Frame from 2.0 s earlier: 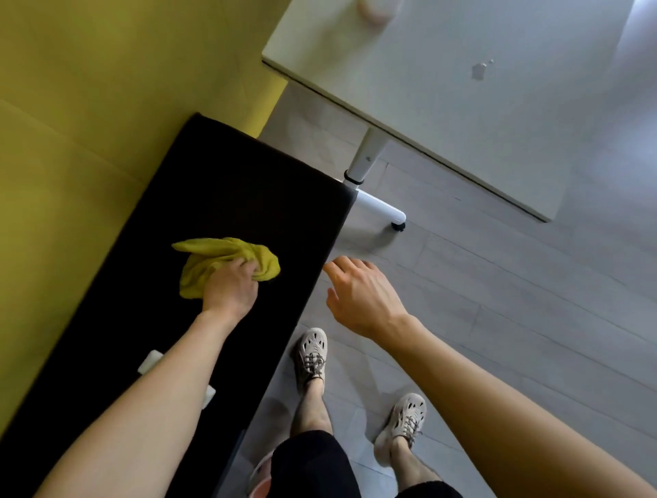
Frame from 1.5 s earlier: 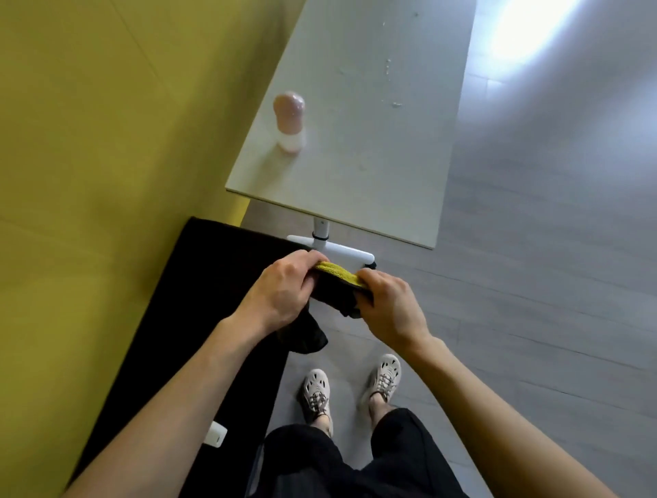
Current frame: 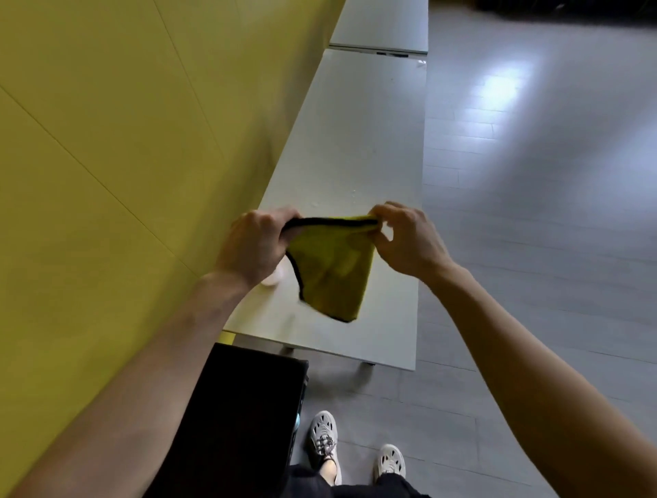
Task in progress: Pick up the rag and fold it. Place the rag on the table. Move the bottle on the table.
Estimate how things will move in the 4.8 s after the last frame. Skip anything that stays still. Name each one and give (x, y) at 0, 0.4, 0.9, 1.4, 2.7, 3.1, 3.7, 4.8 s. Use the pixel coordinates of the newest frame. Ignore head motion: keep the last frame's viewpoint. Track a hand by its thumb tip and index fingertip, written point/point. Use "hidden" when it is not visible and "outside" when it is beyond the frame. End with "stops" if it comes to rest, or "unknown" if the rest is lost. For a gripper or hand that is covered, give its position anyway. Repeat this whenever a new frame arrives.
yellow and black rag: (331, 265) (340, 289) (338, 308) (373, 284) (378, 279) (360, 296) (370, 301) (371, 294)
pink and white bottle: (270, 273) (270, 273) (270, 273) (276, 213) (285, 202) stops
left hand: (302, 224)/(299, 224) (312, 260)/(322, 254) (289, 313)/(253, 292) (293, 224)/(271, 222) (279, 326)/(270, 266) (281, 327)/(270, 267) (279, 328)/(269, 267) (309, 332)/(285, 267)
right hand: (370, 229)/(370, 228) (382, 278)/(382, 272) (316, 320)/(325, 288) (351, 295)/(368, 266) (354, 283)/(371, 260) (341, 308)/(348, 282) (354, 305)/(357, 282) (350, 309)/(353, 283)

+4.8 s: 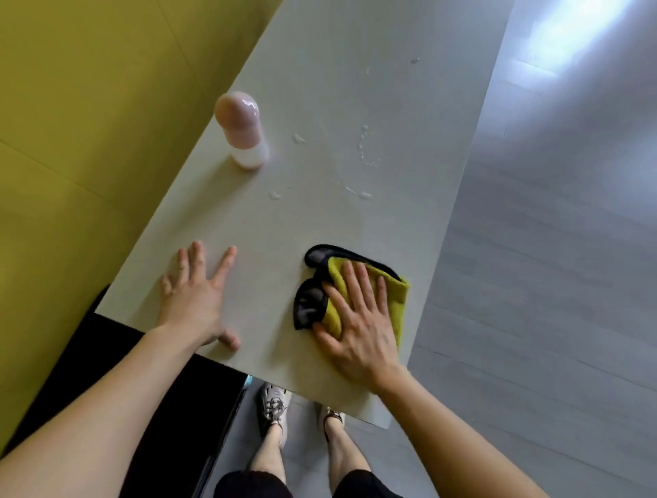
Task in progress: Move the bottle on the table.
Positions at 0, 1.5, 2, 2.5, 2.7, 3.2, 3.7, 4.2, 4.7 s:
yellow and black rag: (352, 303) (308, 345) (229, 257) (185, 225) (169, 247) (185, 310) (194, 312) (298, 313) (320, 276)
left hand: (248, 346)/(228, 239) (200, 330)/(202, 254) (137, 312)/(109, 289) (135, 310)/(113, 306) (126, 314)/(109, 308) (86, 358)/(75, 327) (79, 351)/(74, 326) (202, 323)/(185, 250) (253, 168)/(205, 107)
right hand: (316, 321)/(330, 279) (263, 359)/(294, 317) (192, 278)/(203, 229) (135, 240)/(156, 200) (138, 262)/(128, 220) (149, 340)/(162, 290) (152, 338)/(173, 290) (272, 331)/(280, 284) (294, 304)/(291, 257)

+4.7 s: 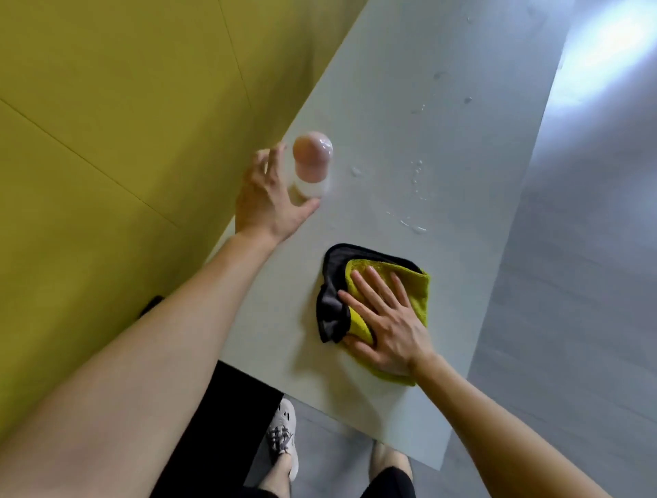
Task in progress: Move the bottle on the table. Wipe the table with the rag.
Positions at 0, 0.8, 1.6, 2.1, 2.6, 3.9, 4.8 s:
yellow and black rag: (374, 308) (412, 210) (316, 233) (272, 238) (264, 245) (318, 173) (373, 126)
pink and white bottle: (312, 162) (339, 288) (355, 317) stops
left hand: (321, 202)/(281, 145) (354, 308)/(346, 268) (306, 294)/(242, 221) (304, 286)/(198, 260) (301, 287)/(198, 264) (345, 231)/(256, 190) (364, 222)/(278, 173)
right hand: (348, 334)/(346, 286) (383, 227)/(388, 187) (298, 264)/(275, 225) (254, 271)/(225, 235) (243, 276)/(213, 242) (306, 193)/(276, 169) (350, 150)/(340, 112)

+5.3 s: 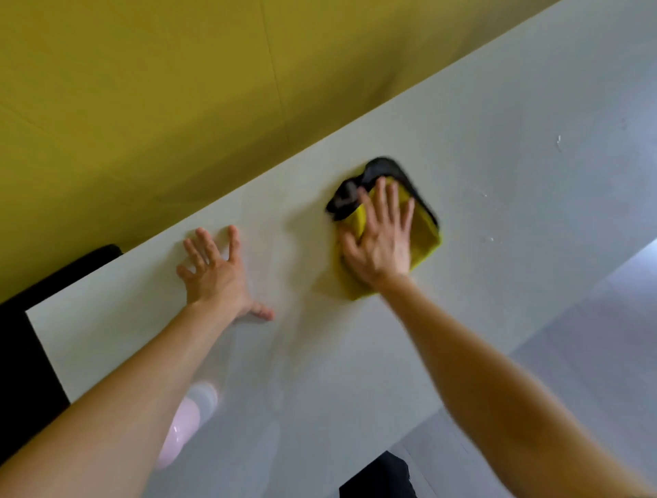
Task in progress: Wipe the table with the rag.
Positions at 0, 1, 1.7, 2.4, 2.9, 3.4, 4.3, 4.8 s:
yellow and black rag: (382, 226) (439, 263) (377, 345) (441, 347) (536, 245) (497, 167) (401, 211) (373, 161)
left hand: (282, 315)/(226, 219) (298, 342)/(300, 247) (296, 343)/(301, 248) (391, 315)/(385, 224) (404, 302)/(384, 211) (408, 300)/(388, 208) (376, 232)/(323, 159) (377, 234)/(313, 164)
right hand: (342, 231)/(361, 189) (401, 247)/(419, 223) (338, 336)/(353, 302) (400, 351)/(405, 314) (485, 242)/(506, 210) (456, 170)/(466, 139) (372, 236)/(355, 201) (343, 178)/(333, 146)

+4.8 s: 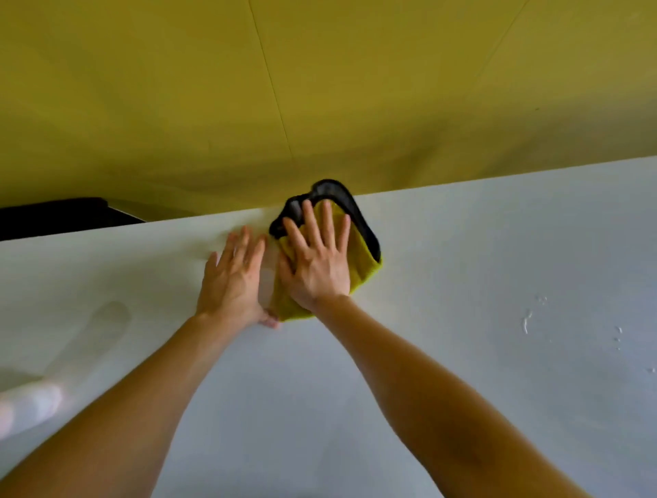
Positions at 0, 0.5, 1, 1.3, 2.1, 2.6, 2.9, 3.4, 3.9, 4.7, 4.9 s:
yellow and black rag: (324, 249) (368, 237) (448, 236) (310, 249) (556, 219) (480, 243) (593, 216) (609, 237) (596, 277) (465, 405) (568, 398)
left hand: (287, 326)/(258, 229) (289, 324)/(249, 229) (288, 322)/(249, 229) (285, 326)/(248, 233) (444, 330)/(424, 228) (442, 330)/(416, 232) (439, 331)/(417, 229) (440, 333)/(416, 230) (442, 334)/(419, 232) (419, 408)/(419, 301) (417, 405)/(420, 301)
right hand: (283, 255)/(292, 218) (332, 235)/(354, 202) (412, 223)/(443, 202) (275, 251)/(278, 218) (520, 214)/(531, 179) (451, 248)/(451, 214) (547, 213)/(566, 186) (565, 235)/(582, 200) (554, 267)/(575, 237) (422, 404)/(436, 357) (531, 384)/(554, 344)

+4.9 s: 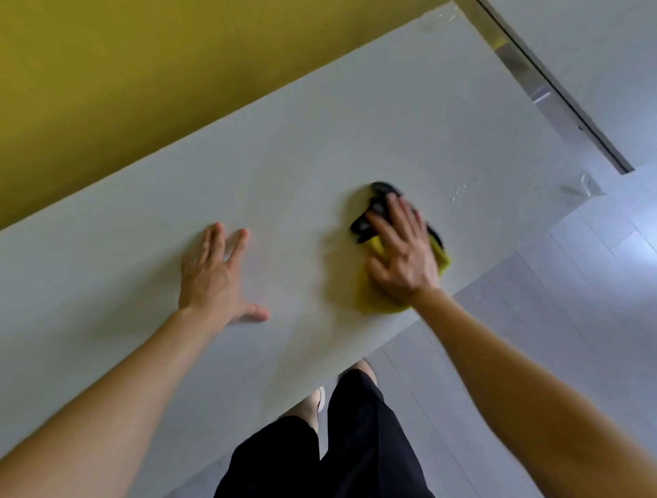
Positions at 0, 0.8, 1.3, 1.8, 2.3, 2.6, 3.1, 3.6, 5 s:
yellow and black rag: (398, 249) (460, 240) (541, 164) (509, 143) (444, 157) (429, 161) (454, 103) (437, 71) (485, 93)
left hand: (277, 314)/(241, 222) (363, 279)/(340, 185) (372, 253)/(363, 154) (377, 248)/(372, 146) (379, 249)/(362, 151) (368, 236)/(357, 154) (368, 162)/(321, 85) (366, 162)/(315, 87) (434, 138)/(414, 50)
right hand: (368, 252)/(373, 210) (425, 246)/(428, 208) (506, 156)/(522, 129) (480, 144)/(484, 113) (420, 168)/(411, 136) (397, 167)/(398, 134) (423, 105)/(432, 61) (411, 66)/(416, 37) (463, 82)/(479, 59)

